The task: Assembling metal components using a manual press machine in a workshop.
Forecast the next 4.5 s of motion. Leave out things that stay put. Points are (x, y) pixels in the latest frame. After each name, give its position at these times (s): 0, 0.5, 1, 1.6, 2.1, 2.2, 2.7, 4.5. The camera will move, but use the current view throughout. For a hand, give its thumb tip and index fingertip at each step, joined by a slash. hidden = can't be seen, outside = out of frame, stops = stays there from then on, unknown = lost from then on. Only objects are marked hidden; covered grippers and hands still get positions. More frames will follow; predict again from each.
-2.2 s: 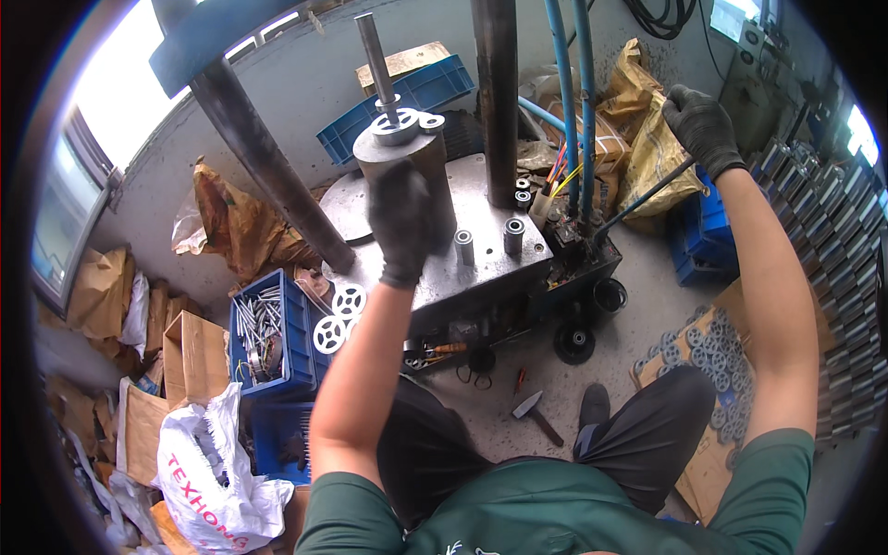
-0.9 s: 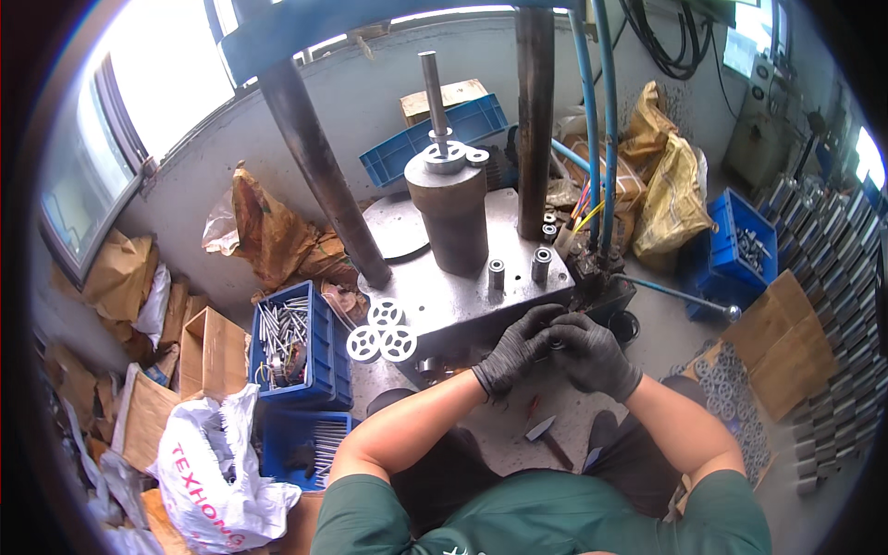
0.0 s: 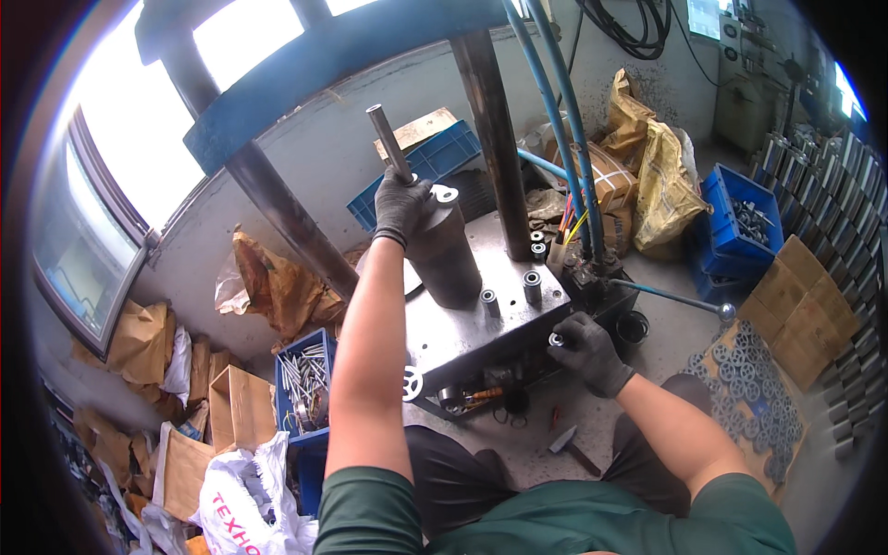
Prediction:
steel shaft with fitted wheel: (409, 190) (413, 189) (418, 191) (403, 188) (415, 167) (415, 165) (421, 163) (431, 155)
long steel sleeve tube: (386, 139) (388, 139) (393, 141) (327, 199) (340, 143) (340, 137) (355, 123) (394, 91)
small ball bearing: (556, 340) (510, 270) (437, 191) (441, 189) (446, 186) (446, 195) stops
left hand: (429, 177)/(411, 172) (429, 184)/(412, 173) (429, 183)/(413, 176) (400, 174)/(381, 170) (402, 153)/(397, 158) (401, 153)/(397, 156) (410, 150)/(399, 146) (425, 139)/(418, 137)
right hand: (554, 352)/(560, 333) (512, 279)/(513, 266) (445, 198)/(442, 187) (438, 200)/(441, 176) (448, 202)/(448, 181) (459, 216)/(454, 193) (702, 312)/(699, 309) (684, 337)/(671, 327)

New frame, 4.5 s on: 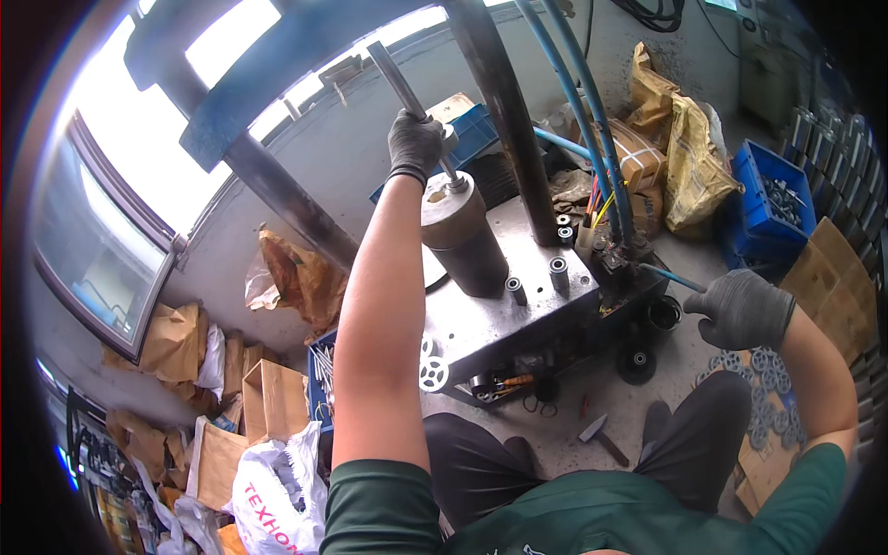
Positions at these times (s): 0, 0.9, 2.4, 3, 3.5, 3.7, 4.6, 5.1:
blue press lever with ball knob: (683, 282) (688, 299) stops
right hand: (710, 325)/(696, 314) (716, 360)/(720, 353) (723, 348)/(713, 334) stops

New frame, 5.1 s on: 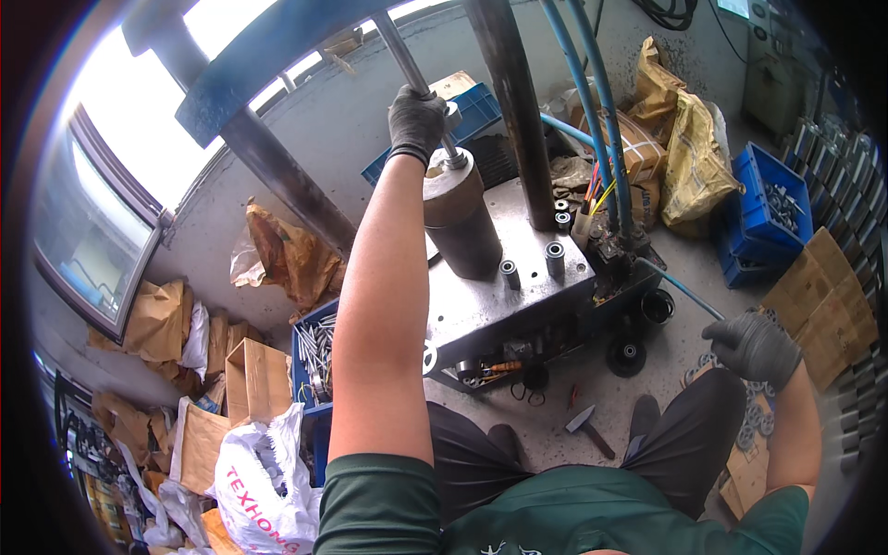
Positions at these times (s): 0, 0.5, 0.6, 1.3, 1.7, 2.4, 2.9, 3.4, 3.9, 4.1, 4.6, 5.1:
blue press lever with ball knob: (690, 294) (682, 220) (681, 203) (682, 280) (703, 281) stops
steel shaft with fitted wheel: (450, 119) (453, 119) (446, 120) (483, 305) (508, 311) (530, 365) (591, 365) (811, 448) hidden hidden hidden outside
long steel sleeve tube: (400, 53) (405, 53) (394, 56) (399, 289) (454, 286) stops
small ball bearing: (457, 162) (459, 162) (453, 163) (529, 321) (543, 336) (547, 399) hidden hidden hidden hidden hidden hidden
left hand: (440, 101)/(430, 98) (440, 99)/(432, 96) (436, 99)/(427, 99) (461, 287)/(467, 280) (478, 291)/(495, 289) (512, 334)/(534, 346) (580, 360)/(582, 344) (596, 371)/(605, 362) (595, 388)/(609, 379) (583, 388)/(596, 380) (566, 387)/(576, 380) (559, 388)/(569, 380)
right hand: (721, 347)/(712, 333) (700, 124)/(699, 116) (680, 110)/(681, 105) (707, 284)/(705, 277) (608, 382)/(603, 374) (568, 366)/(568, 358) (602, 371)/(599, 356) (824, 454)/(819, 433) unknown

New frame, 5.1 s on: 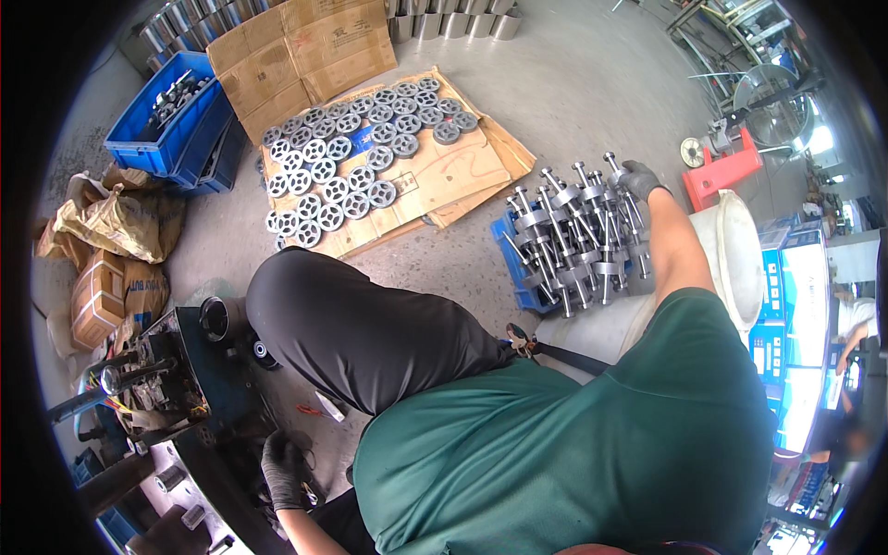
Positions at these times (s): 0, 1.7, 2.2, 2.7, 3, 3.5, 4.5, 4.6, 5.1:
left hand: (293, 444)/(286, 430) (272, 435)/(256, 422) (188, 534)/(172, 546) (159, 535)/(134, 541) (164, 536)/(137, 541) (161, 537)/(133, 538) (470, 480)/(473, 480) (460, 469)/(459, 473) (460, 478)/(460, 477)
right hand: (620, 185)/(627, 166) (482, 84)/(481, 83) (260, 473)/(246, 473) (268, 456)/(262, 448) (270, 455)/(263, 447) (257, 434)/(251, 426) (230, 328)/(230, 325) (226, 321)/(227, 315) (227, 324)/(227, 315)

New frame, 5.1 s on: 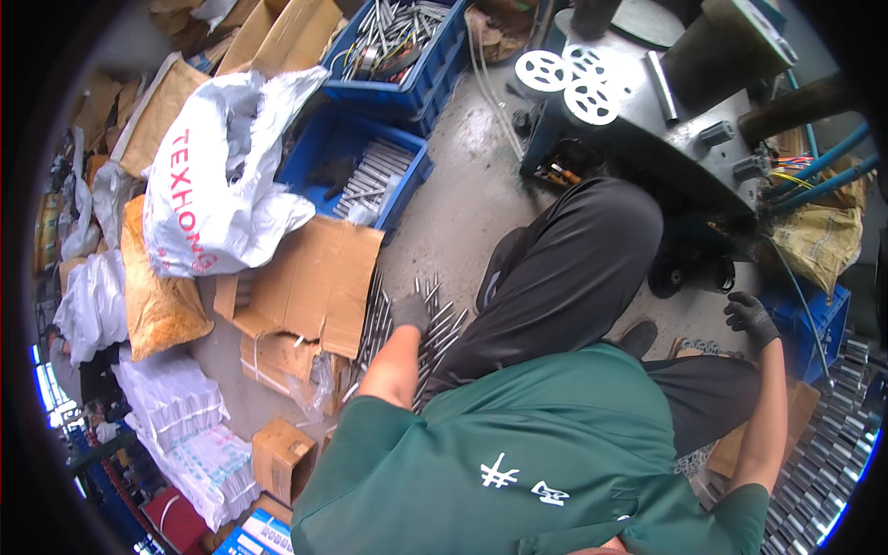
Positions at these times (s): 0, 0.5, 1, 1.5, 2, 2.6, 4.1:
plain steel shaft: hidden (436, 84) (532, 41) (582, 47) (583, 81) (583, 84) hidden
left hand: (420, 305)/(418, 303) (456, 84)/(440, 67) (554, 47)/(532, 28) (603, 82)/(590, 63) (550, 87)/(556, 94) (543, 91)/(549, 91) (525, 95)/(548, 89)
right hand: (731, 305)/(728, 298) (720, 291)/(716, 280) (718, 301)/(714, 291) (748, 229)/(754, 207) (746, 172)/(754, 164) (642, 50)/(657, 19) (544, 86)/(560, 92)

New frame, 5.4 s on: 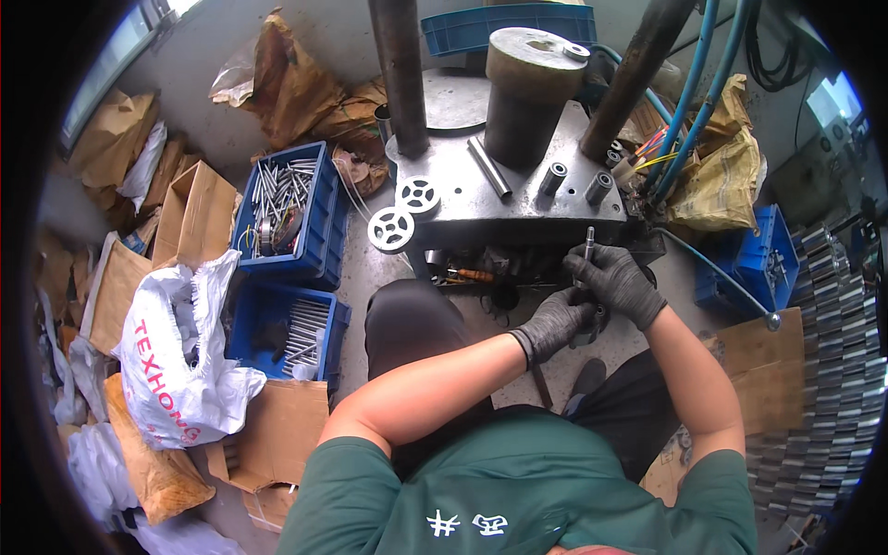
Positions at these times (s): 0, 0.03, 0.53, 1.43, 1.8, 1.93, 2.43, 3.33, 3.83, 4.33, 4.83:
blue press lever with ball knob: (721, 273) (721, 273) (721, 273) (721, 273) (721, 273) (721, 273) (721, 273) (711, 260) (697, 286) stops
long steel sleeve tube: (488, 166) (488, 166) (491, 164) (507, 160) (422, 13) outside outside outside outside outside outside
plain steel shaft: (586, 271) (585, 268) (535, 255) (526, 237) (545, 94) (529, 27) (511, 1) (526, 5) (528, 12) stops
spoked metal wheel: (588, 322) (588, 319) (548, 278) (538, 254) (573, 116) (556, 49) (524, 32) (541, 36) (547, 37) stops
small ball bearing: (581, 278) (582, 279) (526, 231) (520, 219) (517, 63) outside outside outside outside outside outside
left hand: (599, 310)/(600, 304) (598, 305)/(599, 302) (540, 245)/(549, 257) (547, 240)/(540, 231) (564, 97)/(559, 89) (536, 18)/(537, 17) (526, 1)/(522, 1) (544, 14)/(529, 17) (558, 16)/outside (553, 3)/outside (551, 12)/outside
right hand: (572, 259)/(571, 261) (574, 256)/(572, 256) (600, 298)/(600, 276) (607, 327)/(607, 307) (601, 320)/(600, 303) (602, 319)/(601, 303) (595, 320)/(595, 303) (731, 307)/(733, 279) (706, 353)/(707, 347) (708, 349)/(710, 346) (715, 347)/(713, 341)

